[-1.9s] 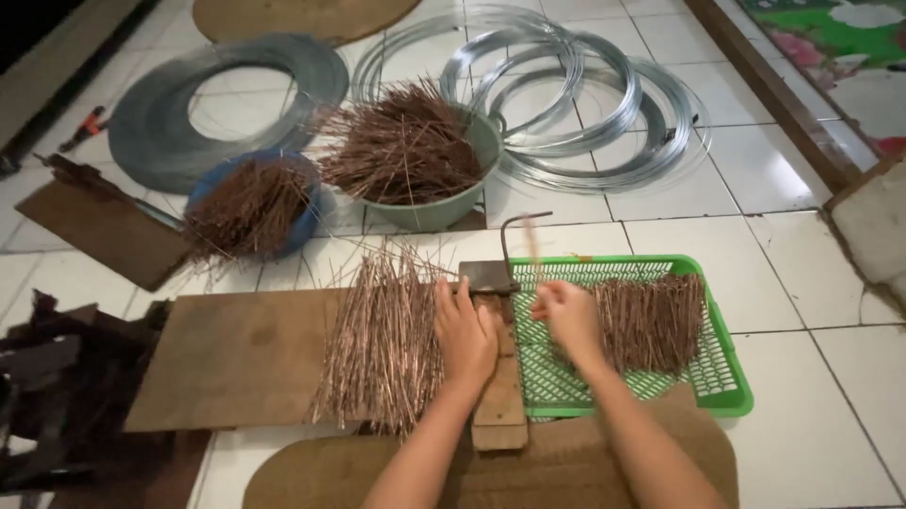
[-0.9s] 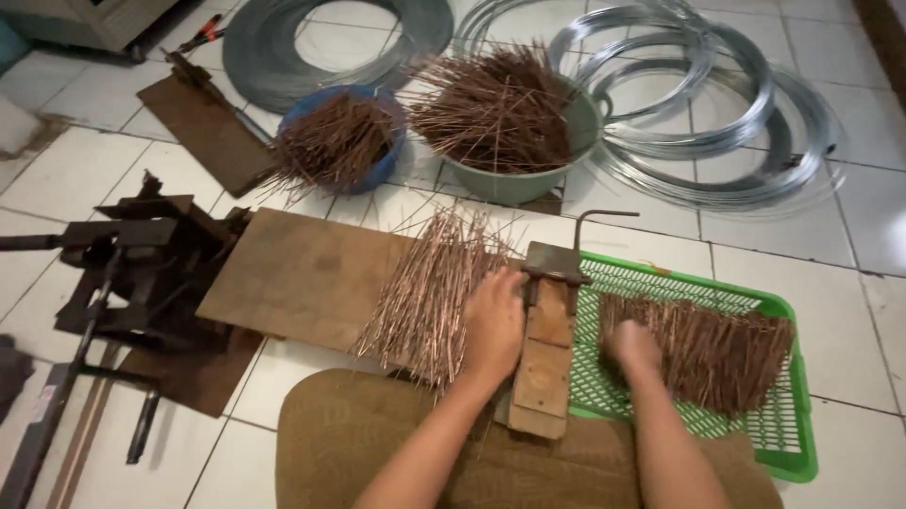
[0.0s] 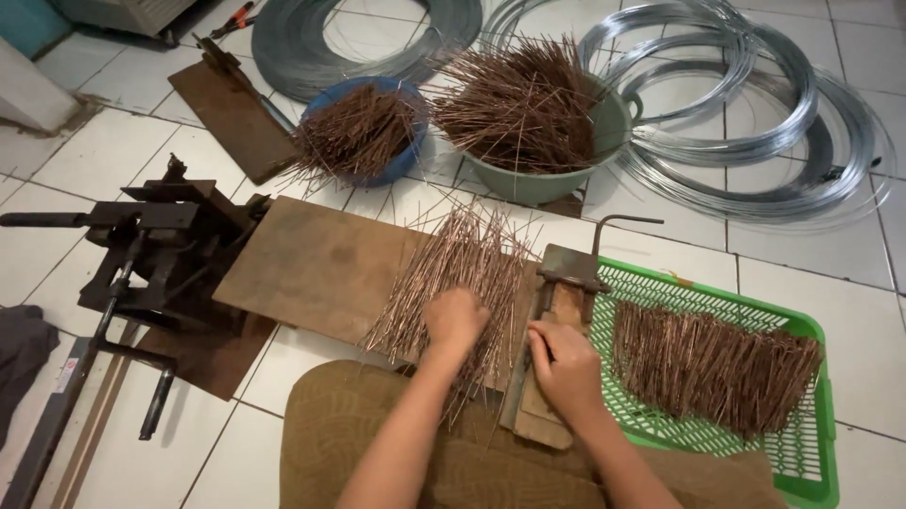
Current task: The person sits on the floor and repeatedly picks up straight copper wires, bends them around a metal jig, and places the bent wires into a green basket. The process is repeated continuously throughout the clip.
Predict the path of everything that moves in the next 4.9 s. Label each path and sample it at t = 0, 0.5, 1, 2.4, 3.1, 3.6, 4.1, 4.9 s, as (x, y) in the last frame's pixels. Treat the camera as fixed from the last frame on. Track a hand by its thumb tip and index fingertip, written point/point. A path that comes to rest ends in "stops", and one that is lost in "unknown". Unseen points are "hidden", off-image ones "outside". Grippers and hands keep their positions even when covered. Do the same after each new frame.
small bunch of copper wires: hidden (465, 283) (543, 273) (586, 266) (616, 283) (641, 172) (608, 196) (579, 265)
left hand: (481, 310)/(476, 325) (466, 284)/(475, 285) (550, 259)/(557, 254) (598, 277)/(604, 276) (628, 300)/(633, 287) (650, 185)/(648, 169) (624, 194)/(620, 189) (596, 248)/(588, 244)
right hand: (532, 335)/(529, 325) (532, 332)/(528, 328) (587, 320)/(572, 299) (589, 318)/(574, 311) (596, 314)/(591, 311) (597, 226)/(597, 227) (585, 239)/(582, 236) (596, 222)/(591, 230)

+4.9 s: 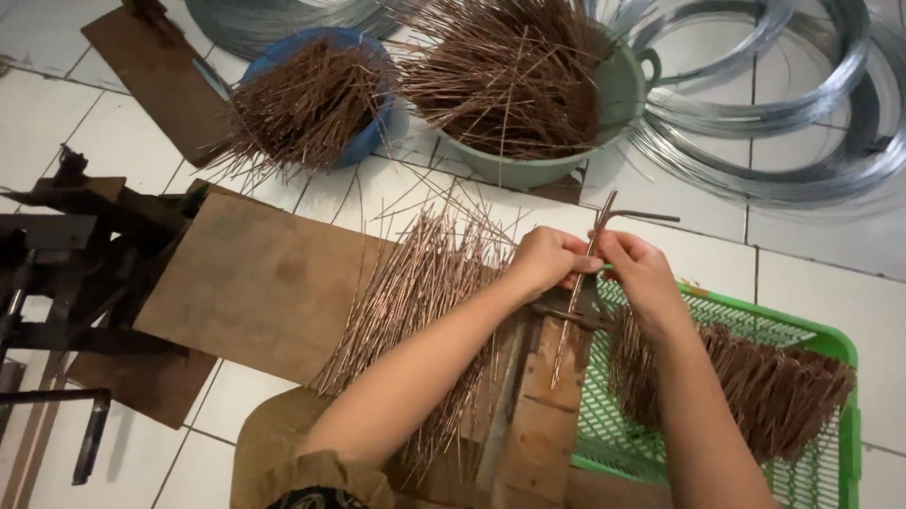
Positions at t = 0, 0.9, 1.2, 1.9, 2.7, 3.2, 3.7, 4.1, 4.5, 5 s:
metal bending jig lever: (613, 215) (613, 215) (613, 215) (605, 234) (678, 224) (679, 207) (680, 191) (681, 182) (604, 230) (608, 228)
small bunch of copper wires: (580, 284) (576, 297) (579, 296) (584, 292) (568, 333) (569, 373) (562, 369) (566, 376) (558, 380) (577, 380)
left hand: (602, 265)/(592, 257) (592, 283)/(585, 282) (597, 288)/(589, 288) (573, 348)/(515, 292) (566, 335)/(520, 291) (591, 341)/(536, 296) (581, 336)/(516, 287) (583, 357)/(507, 290) (576, 355)/(542, 288) (585, 352)/(580, 307)
right hand: (604, 235)/(596, 239) (583, 248)/(582, 241) (582, 249)/(582, 240) (614, 219)/(619, 211) (741, 170)/(799, 193) unknown

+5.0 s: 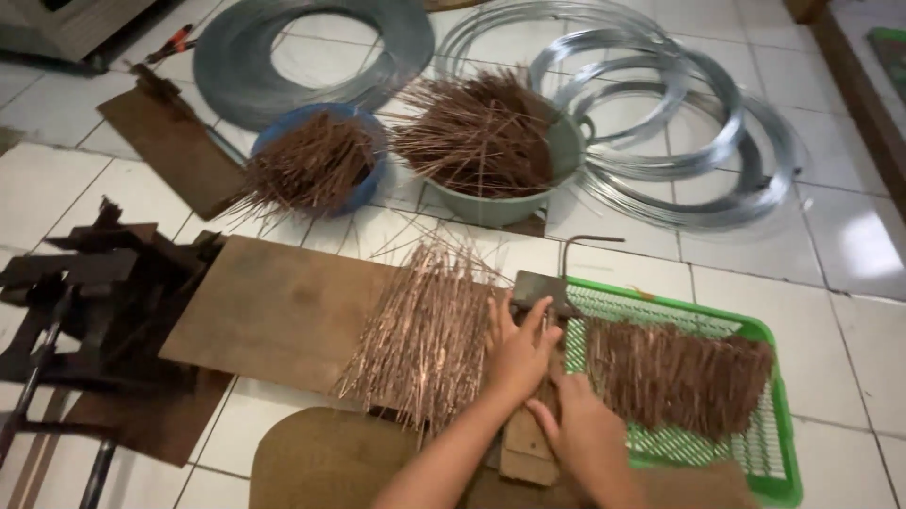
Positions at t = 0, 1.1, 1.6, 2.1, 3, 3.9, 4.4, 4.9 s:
small bunch of copper wires: (553, 359) (598, 291) (587, 351) (596, 347) hidden hidden hidden hidden
small bunch of copper wires: hidden hidden hidden hidden hidden (385, 339) (364, 304) (391, 325)
left hand: (557, 328)/(549, 298) (578, 352)/(548, 304) (560, 354)/(556, 334) (515, 341)/(510, 316) (427, 345)/(422, 324) (402, 342)/(401, 335) (367, 322)/(370, 310) (385, 321)/(397, 293)
right hand: (532, 403)/(551, 372) (591, 321)/(588, 319) (575, 375)/(574, 379) (590, 357)/(591, 367) (509, 379)/(506, 371) stops

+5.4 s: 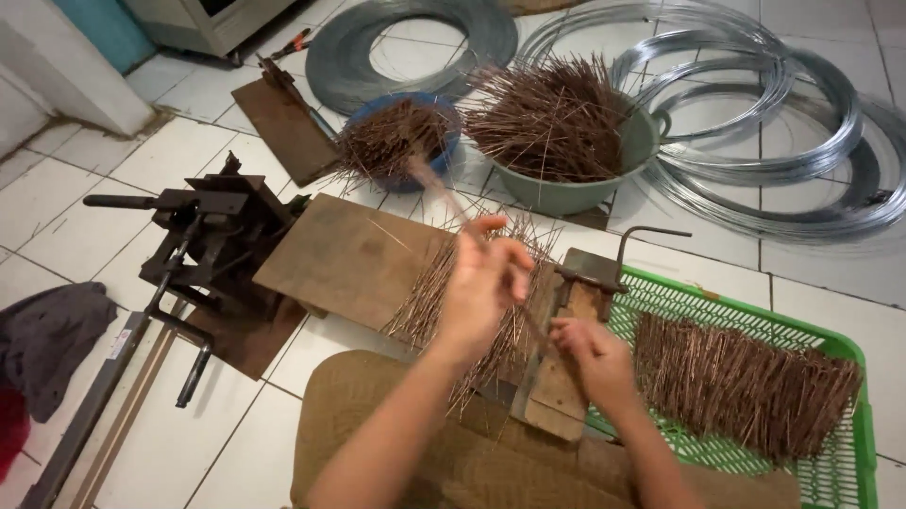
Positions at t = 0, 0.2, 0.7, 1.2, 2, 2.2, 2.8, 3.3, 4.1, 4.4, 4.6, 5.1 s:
small bunch of copper wires: (481, 243) (551, 243) (546, 275) (528, 313) (583, 279) (631, 262) (622, 270) (650, 189) (602, 249) (599, 274) (594, 279) (595, 282)
left hand: (500, 243)/(502, 227) (574, 256)/(579, 240) (561, 275)/(563, 258) (533, 293)/(534, 274) (603, 311)/(614, 272) (639, 280)/(649, 268) (624, 280)/(638, 270) (647, 203)/(660, 206) (619, 235)/(618, 233) (614, 264)/(612, 262) (609, 268)/(612, 262) (608, 269)/(607, 267)
right hand: (565, 330)/(554, 329) (613, 321)/(584, 309) (575, 339)/(560, 326) (565, 350)/(551, 343) (571, 357)/(571, 349) (599, 310)/(592, 299) (596, 315)/(592, 305) (614, 244)/(615, 246) (606, 251)/(603, 267) (612, 232)/(610, 231) (603, 238)/(603, 237) (601, 243)/(600, 242)

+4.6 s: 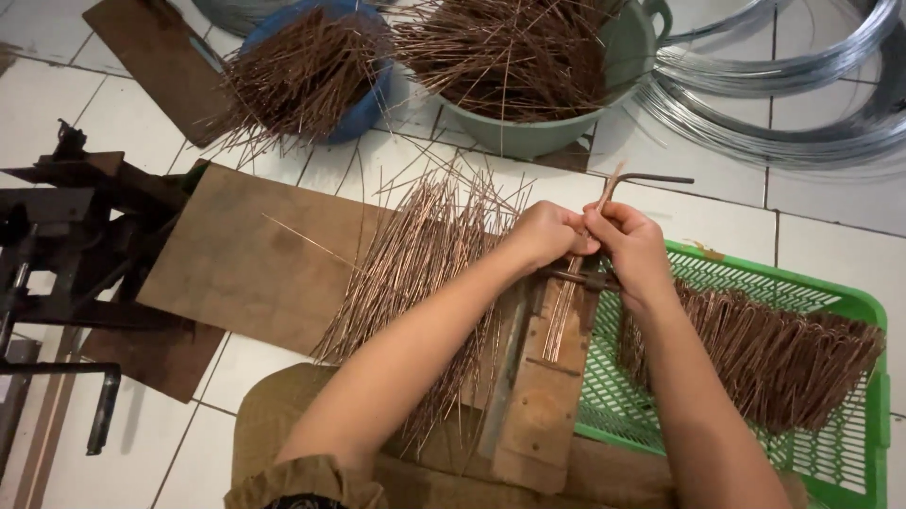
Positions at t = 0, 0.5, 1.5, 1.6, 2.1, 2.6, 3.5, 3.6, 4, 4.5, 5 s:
metal bending jig lever: (617, 180) (617, 180) (618, 191) (618, 192) (680, 127) (659, 460) (694, 149) (691, 113) (620, 198) stops
small bunch of copper wires: (575, 266) (576, 271) (575, 272) (577, 273) (578, 261) (572, 347) (566, 355) (566, 353) (563, 353) (579, 346) (599, 338)
left hand: (594, 250)/(596, 239) (593, 258)/(591, 252) (573, 328)/(511, 268) (571, 325)/(509, 265) (557, 308)/(513, 262) (559, 301)/(513, 260) (586, 320)/(507, 257) (584, 320)/(507, 254) (581, 318)/(545, 252) (595, 325)/(587, 278) (599, 326)/(579, 270)
right hand: (585, 214)/(585, 208) (583, 218)/(582, 213) (618, 185)/(646, 169) (613, 203)/(646, 173) (694, 81)/(788, 34) (615, 498)/outside (825, 73)/(841, 70) (748, 42)/(759, 44) (624, 195)/(639, 178) (554, 385)/(577, 382) (602, 380)/(593, 387)

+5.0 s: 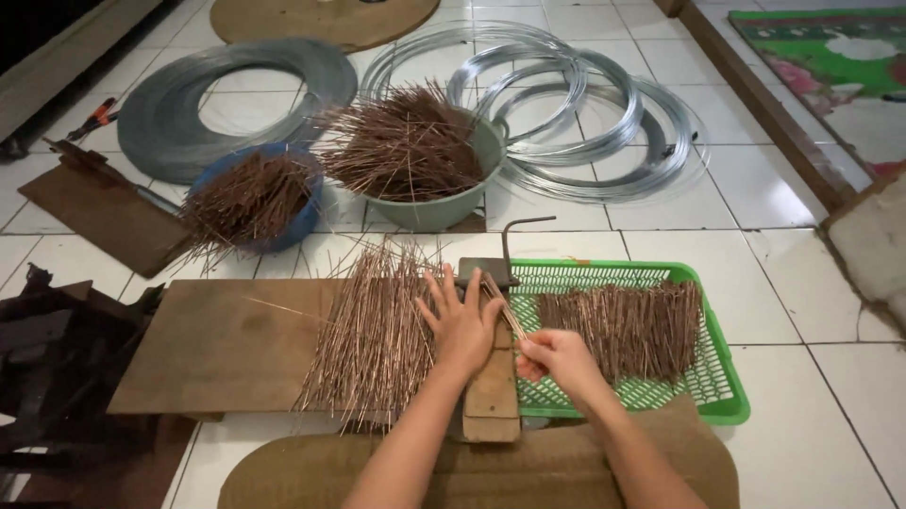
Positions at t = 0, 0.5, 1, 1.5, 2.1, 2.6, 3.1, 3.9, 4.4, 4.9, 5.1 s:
small bunch of copper wires: (508, 314) (497, 252) (543, 311) (527, 319) hidden hidden hidden hidden hidden hidden hidden
small bunch of copper wires: hidden hidden hidden hidden hidden hidden (326, 363) (325, 354) (322, 322) (370, 261) (414, 241)
left hand: (500, 295)/(480, 269) (489, 304)/(480, 270) (545, 336)/(542, 318) (520, 355)/(510, 343) (429, 324)/(427, 311) (334, 293)/(335, 299) (364, 329)/(345, 334) (355, 331)/(346, 336) (332, 302)/(325, 317) (391, 278)/(395, 272) (444, 276)/(450, 270)
right hand: (519, 342)/(516, 352) (505, 278)/(501, 278) (539, 309)/(539, 327) (575, 323)/(584, 346) (538, 292)/(541, 308) (470, 324)/(468, 322) (463, 325)/(460, 324) (465, 327)/(460, 327) (463, 328)/(458, 327) (470, 323)/(467, 320) (507, 303)/(498, 300)

